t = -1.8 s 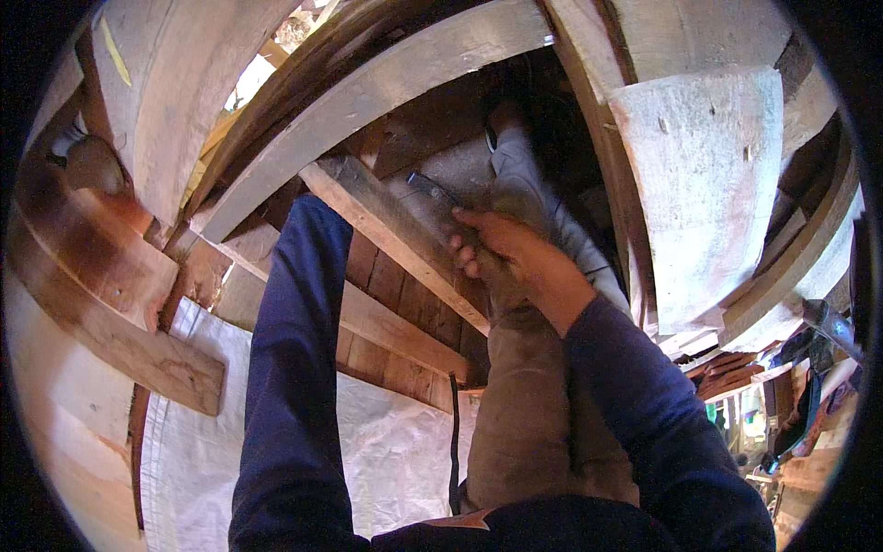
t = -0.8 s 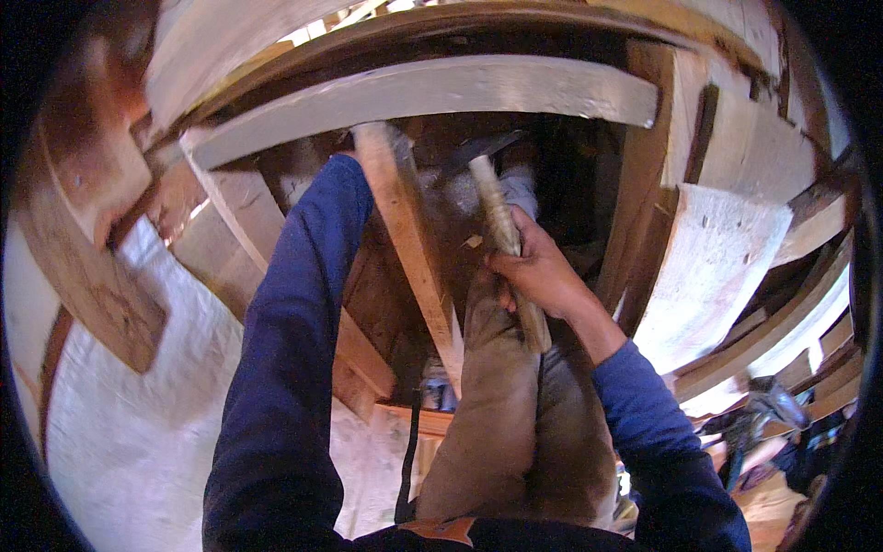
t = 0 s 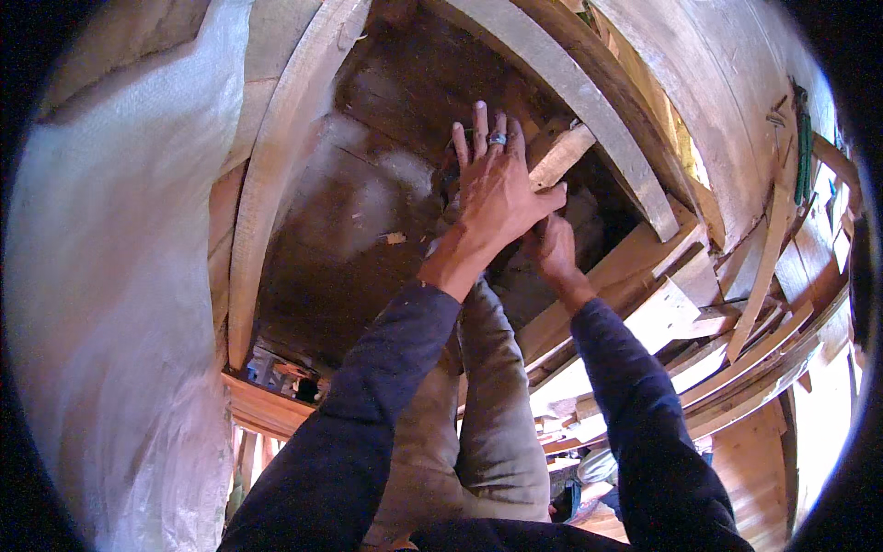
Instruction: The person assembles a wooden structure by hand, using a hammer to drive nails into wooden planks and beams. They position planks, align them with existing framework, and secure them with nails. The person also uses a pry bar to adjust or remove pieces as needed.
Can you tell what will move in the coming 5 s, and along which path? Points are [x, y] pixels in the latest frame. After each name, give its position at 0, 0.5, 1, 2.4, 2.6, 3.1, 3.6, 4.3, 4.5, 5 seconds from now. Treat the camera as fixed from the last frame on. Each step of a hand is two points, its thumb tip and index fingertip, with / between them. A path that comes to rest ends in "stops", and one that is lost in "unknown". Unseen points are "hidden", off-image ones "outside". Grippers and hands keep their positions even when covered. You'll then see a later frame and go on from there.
hammer with wooden handle: [512, 223] [530, 224] [548, 224] [572, 226] [595, 259] [443, 7] outside outside outside [418, 3]
left hand: [555, 188]/[509, 117] [557, 186]/[525, 116] [563, 190]/[534, 121] [564, 176]/[534, 128] [570, 177]/[537, 127] [568, 165]/[546, 112] [560, 165]/[550, 125] [535, 151]/[518, 116] [528, 146]/[510, 109] [558, 157]/[540, 119]
right hand: [521, 223]/[525, 209] [524, 231]/[528, 222] [540, 231]/[543, 219] [585, 267]/[599, 242] [601, 306]/[611, 279] [473, 63]/[499, 54] [463, 47]/[483, 31] [461, 51]/[474, 37] [431, 47]/[445, 29] [468, 56]/[481, 42]

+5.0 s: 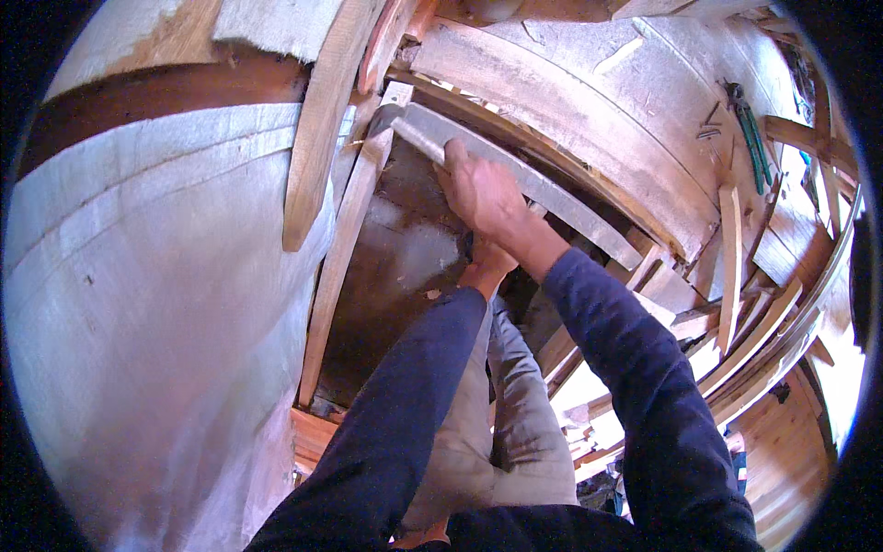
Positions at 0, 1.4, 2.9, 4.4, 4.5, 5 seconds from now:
hammer with wooden handle: [415, 138] [592, 395] [563, 448] [649, 363] [654, 351] [690, 314]
small metal nail: hidden hidden hidden [602, 220] [588, 240] [620, 253]
left hand: [535, 217]/[518, 191] [528, 202]/[536, 156] unknown
right hand: [452, 172]/[459, 158] [580, 419]/[578, 408] [549, 467]/[547, 452] [633, 386]/[631, 385] [644, 374]/[643, 375] [683, 344]/[687, 343]

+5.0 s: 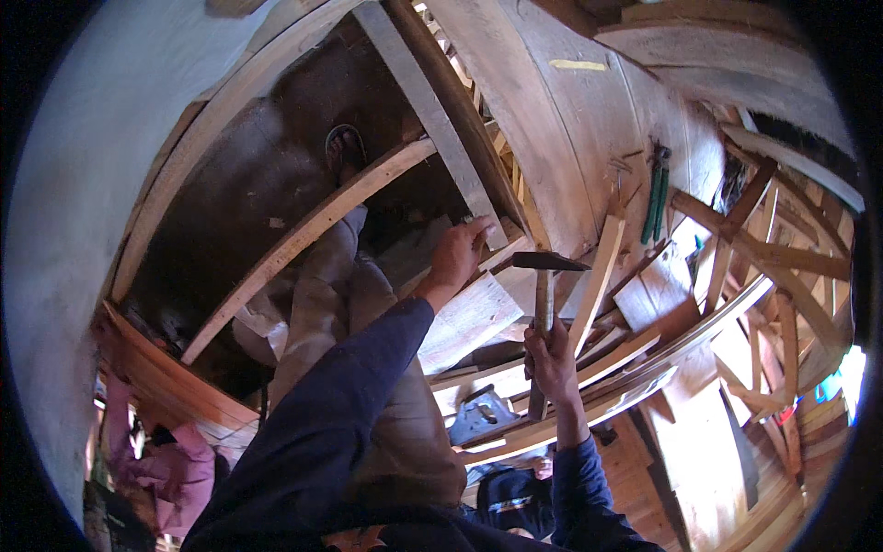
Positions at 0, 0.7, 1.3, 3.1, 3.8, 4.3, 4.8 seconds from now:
hammer with wooden handle: [544, 304] [536, 256] [527, 257] [523, 245] [519, 242] [531, 238] [526, 246]
left hand: [490, 227]/[490, 221] [495, 237]/[496, 231] [491, 239]/[497, 232] [505, 234]/[466, 198] [506, 239]/[474, 205] [479, 212]/[473, 198] [488, 218]/[479, 197]
right hand: [530, 329]/[533, 331] [536, 292]/[546, 265] [530, 287]/[540, 268] [531, 276]/[540, 260] [532, 272]/[542, 260] [537, 279]/[548, 253] [533, 277]/[539, 262]

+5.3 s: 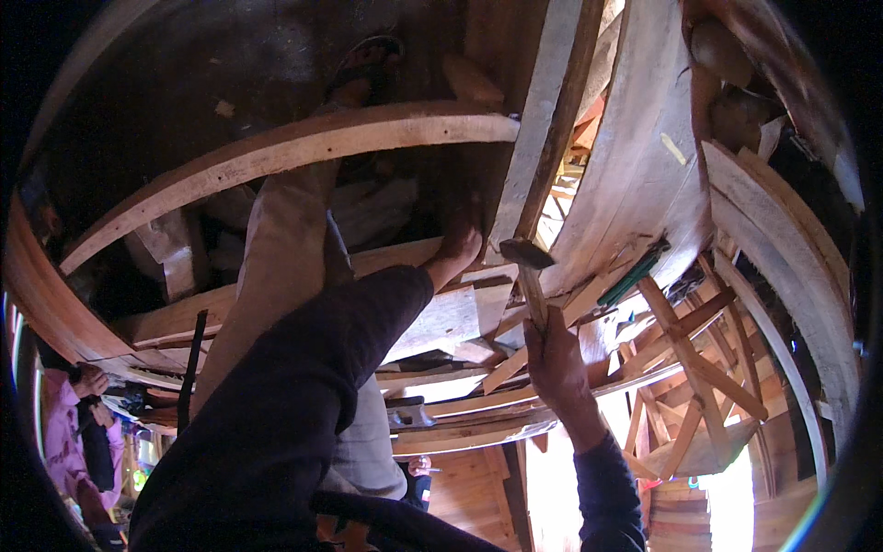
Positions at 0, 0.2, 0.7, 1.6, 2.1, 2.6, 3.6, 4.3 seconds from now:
hammer with wooden handle: [531, 287] [600, 300] [528, 289] [567, 308] [598, 326] [517, 293] [524, 296] [529, 296]
right hand: [535, 332]/[545, 314] [550, 338]/[571, 316] [524, 330]/[536, 321] [538, 340]/[548, 333] [543, 343]/[554, 328] [518, 337]/[534, 319] [522, 332]/[537, 318] [520, 338]/[535, 327]

